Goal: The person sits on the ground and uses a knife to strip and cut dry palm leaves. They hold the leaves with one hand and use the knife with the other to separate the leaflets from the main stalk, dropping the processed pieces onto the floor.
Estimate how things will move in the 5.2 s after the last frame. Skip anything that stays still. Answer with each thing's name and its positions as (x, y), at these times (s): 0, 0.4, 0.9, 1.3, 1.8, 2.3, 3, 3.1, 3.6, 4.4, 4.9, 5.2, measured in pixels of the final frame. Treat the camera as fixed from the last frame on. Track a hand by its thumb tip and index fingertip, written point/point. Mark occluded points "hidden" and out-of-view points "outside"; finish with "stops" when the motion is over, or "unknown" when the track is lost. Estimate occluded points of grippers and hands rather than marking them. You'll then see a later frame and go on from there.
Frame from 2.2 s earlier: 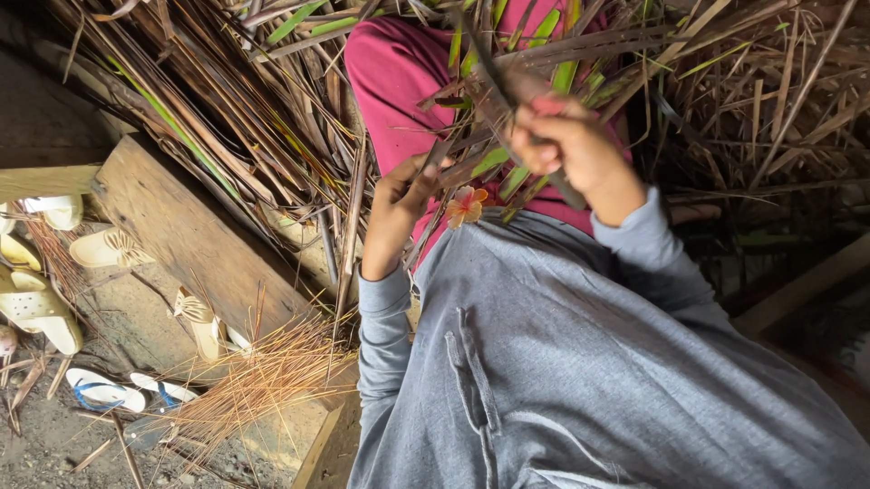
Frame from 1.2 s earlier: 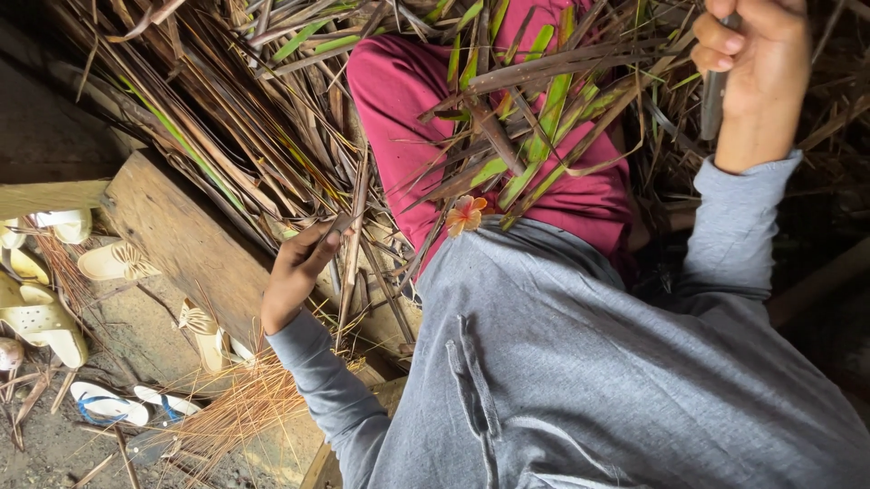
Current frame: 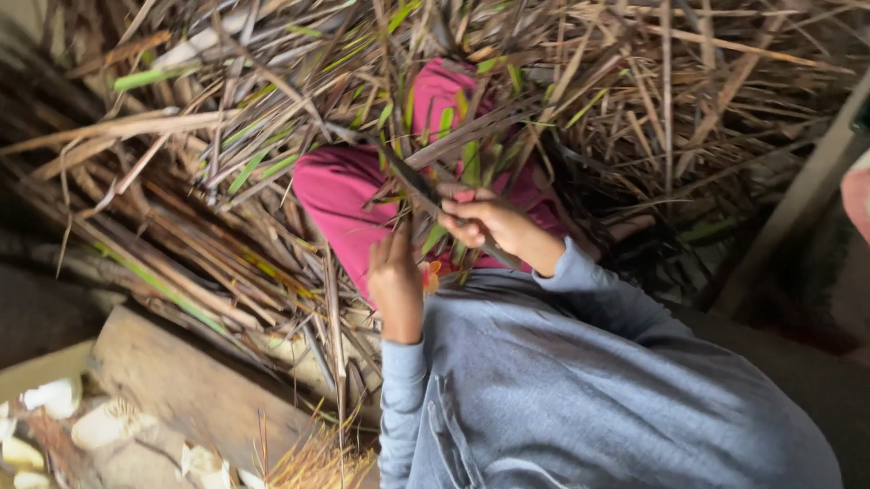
knife with dark blade: (432, 198) (475, 167) (475, 175) (508, 115) (591, 65) (421, 200) (451, 159) (448, 161) (507, 125) (462, 162) (597, 91) (518, 104)
dry palm leaflet: (408, 149) (424, 190) (424, 201) (414, 197) (424, 195) (396, 200) (434, 198) (433, 196) (432, 201) (427, 179) (402, 213) (366, 192)
left hand: (403, 246)/(407, 229) (384, 264)/(385, 249) (368, 269)/(375, 254) (350, 279)/(339, 272) (257, 320)/(253, 313) (348, 261)/(350, 238) (371, 294)/(383, 270) (368, 299)/(378, 272) (327, 322)/(333, 303) (372, 246)/(384, 250) (278, 313)/(281, 307) (273, 262)/(283, 251)
right hand: (449, 205)/(444, 207) (473, 171)/(479, 173) (472, 177)/(479, 180) (507, 124)/(486, 102) (593, 52)/(592, 43) (443, 203)/(437, 189) (470, 177)/(451, 157) (468, 170)/(450, 154) (510, 142)/(528, 148) (468, 170)/(455, 167) (594, 72)/(601, 77) (526, 101)/(513, 73)

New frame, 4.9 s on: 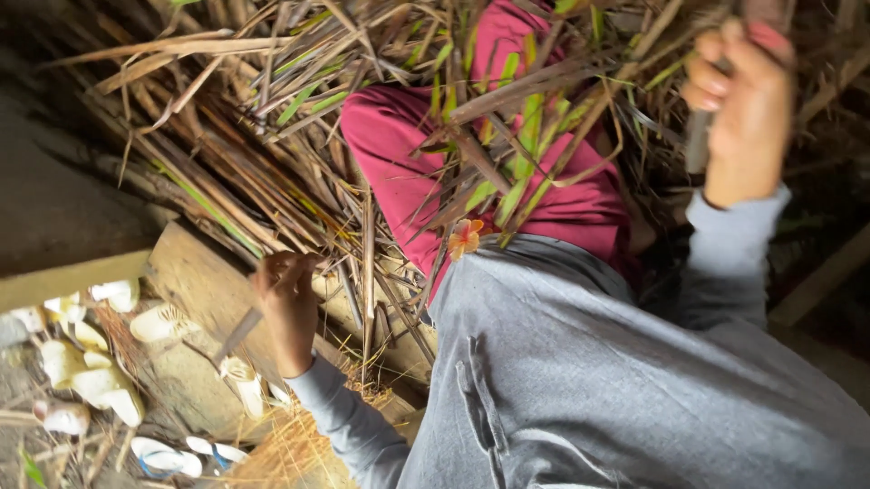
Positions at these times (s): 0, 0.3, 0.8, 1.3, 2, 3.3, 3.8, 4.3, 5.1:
knife with dark blade: (715, 61) (614, 67) (499, 124) (467, 91) (434, 170) (463, 177) (500, 111) (641, 53) (534, 111)
dry palm leaflet: (455, 177) (421, 148) (383, 88) (432, 48) (435, 142) (433, 169) (402, 192) (322, 185) (440, 172)
left hand: (315, 260)/(319, 254) (316, 209)/(327, 199) (309, 112)/(275, 88) (382, 65)/(413, 67) (392, 187)/(403, 189) (405, 213)/(408, 187) (364, 248)/(361, 236) (308, 277)/(305, 254) (363, 236)/(374, 225)
right hand: (717, 36)/(725, 44) (625, 63)/(616, 27) (519, 146)/(524, 153) (494, 120)/(497, 127) (458, 173)/(436, 168) (480, 177)/(489, 186) (506, 114)/(479, 94) (633, 25)/(642, 31) (538, 98)/(535, 122)

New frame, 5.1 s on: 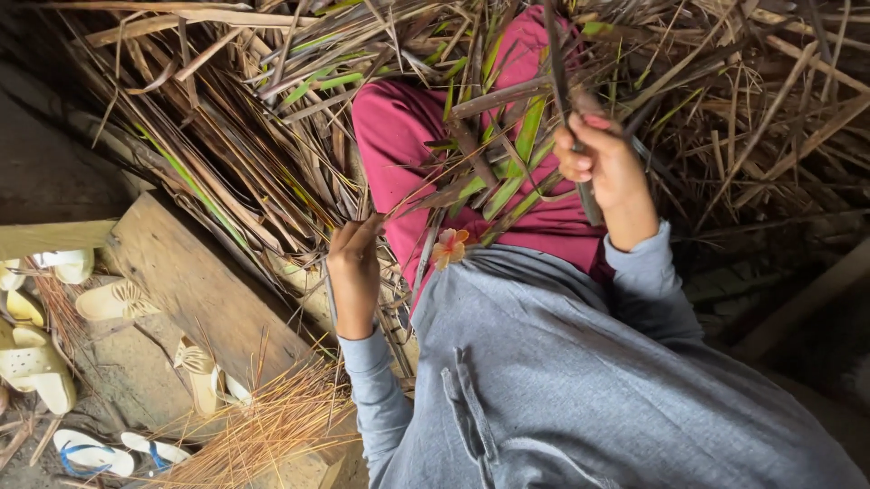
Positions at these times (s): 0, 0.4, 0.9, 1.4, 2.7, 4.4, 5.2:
knife with dark blade: (567, 115) (715, 89) (663, 119) (629, 134) (481, 178) hidden (457, 182)
dry palm leaflet: (462, 170) (278, 257) (278, 435) hidden hidden hidden hidden
dry palm leaflet: hidden hidden hidden (265, 168) (537, 61) (488, 176) (500, 125)
left hand: (369, 231)/(383, 220) (225, 307)/(227, 292) (269, 430)/(266, 431) (311, 205)/(297, 199) (431, 214)/(438, 191) (200, 308)/(205, 290) (411, 211)/(420, 219)
right hand: (573, 103)/(567, 127) (706, 83)/(722, 42) (679, 94)/(667, 61) (629, 119)/(619, 89) (491, 188)/(484, 181) unknown

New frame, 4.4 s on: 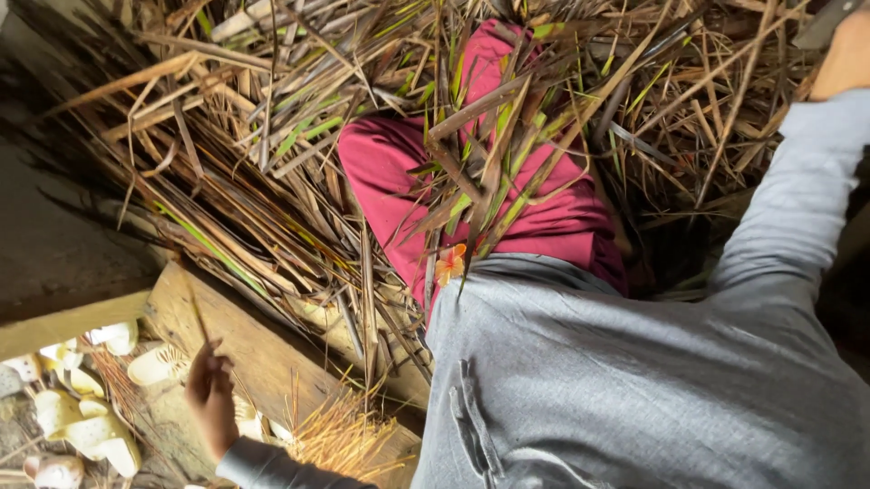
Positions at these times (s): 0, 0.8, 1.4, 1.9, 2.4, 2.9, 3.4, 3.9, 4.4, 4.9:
knife with dark blade: hidden (440, 204) (468, 155) (533, 98) (443, 180) (492, 122) (448, 202) (509, 126) (595, 77) (437, 209)
dry palm leaflet: (476, 190) (471, 143) (467, 149) (459, 165) (456, 144) (446, 161) (473, 147) (466, 152) (466, 162) (438, 142)
left hand: (221, 360)/(224, 342) (400, 239)/(410, 245) (395, 247)/(403, 234) (339, 284)/(341, 268) (399, 230)/(400, 222) (367, 263)/(370, 253) (421, 211)/(430, 214) (378, 253)/(391, 248) (322, 297)/(327, 282) (391, 232)/(403, 221)

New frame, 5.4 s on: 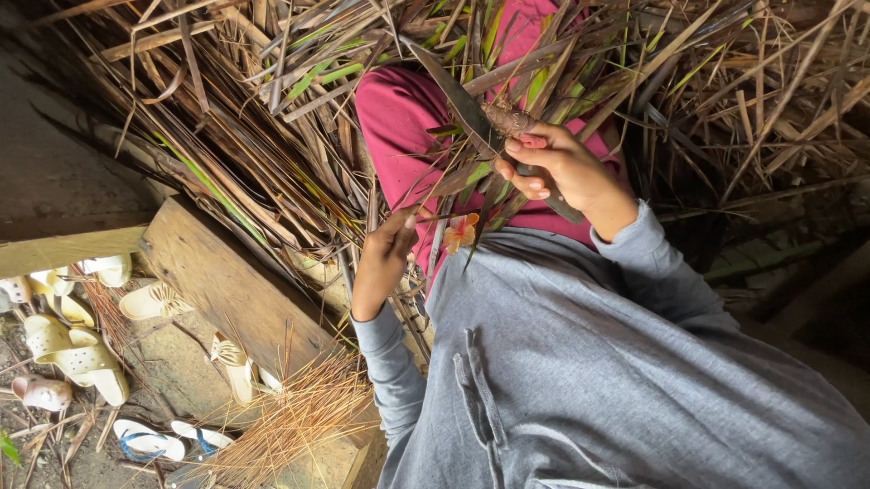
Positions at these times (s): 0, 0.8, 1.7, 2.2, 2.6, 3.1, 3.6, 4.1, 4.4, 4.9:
knife with dark blade: (492, 140) (490, 135) (466, 180) (581, 85) (639, 53) (646, 81) (481, 155) (480, 174) (488, 157) (698, 30)
dry palm leaflet: (496, 115) (496, 122) (502, 116) (502, 136) (492, 137) (270, 216) (519, 95) (521, 100) (520, 104) (551, 118)
left hand: (412, 223)/(429, 219) (404, 225)/(421, 219) (429, 195)/(441, 194) (364, 246)/(374, 242) (309, 268)/(318, 260) (147, 326)/(163, 295) (318, 247)/(344, 221) (441, 198)/(436, 180) (453, 204)/(464, 203) (384, 229)/(399, 226)
right hand: (510, 144)/(502, 142) (509, 149)/(489, 138) (483, 191)/(461, 169) (587, 96)/(571, 50) (651, 54)/(655, 44) (651, 73)/(652, 63) (495, 169)/(503, 178) (503, 188)/(496, 184) (512, 176)/(495, 163) outside/(702, 2)

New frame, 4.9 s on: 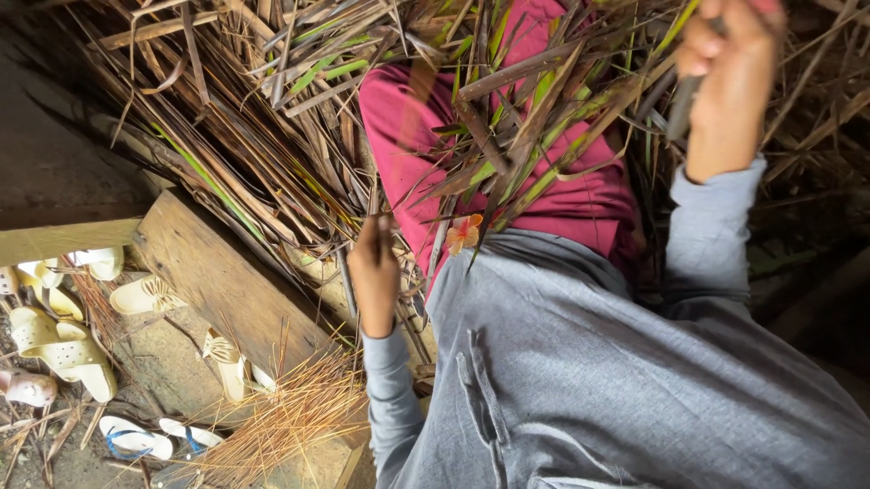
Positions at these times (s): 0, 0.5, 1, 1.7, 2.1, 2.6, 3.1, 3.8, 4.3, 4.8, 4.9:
knife with dark blade: (704, 41) (464, 185) (552, 91) (683, 71) (602, 78) (594, 91) (576, 94) (498, 62) (348, 43) outside outside
dry palm leaflet: (557, 122) (495, 118) (506, 115) (275, 293) (262, 411) hidden hidden hidden hidden hidden hidden
dry brown palm leaflet: hidden hidden hidden hidden hidden (266, 140) (240, 179) (358, 164) (371, 98) (465, 29) (479, 18)
left hand: (386, 227)/(401, 225) (448, 196)/(459, 211) (431, 214)/(442, 226) (223, 323)/(233, 310) (225, 346)/(232, 357) (323, 162)/(309, 170) (288, 236)/(289, 235) (357, 256)/(349, 252) (313, 325)/(344, 284) (312, 187)/(267, 170) (343, 176)/(293, 154)
right hand: (711, 10)/(710, 13) (481, 196)/(482, 198) (562, 100)/(538, 55) (683, 61)/(692, 51) (603, 80)/(610, 80) (596, 89)/(595, 90) (576, 103)/(579, 103) (492, 132)/(521, 56) (378, 68)/(368, 79) unknown

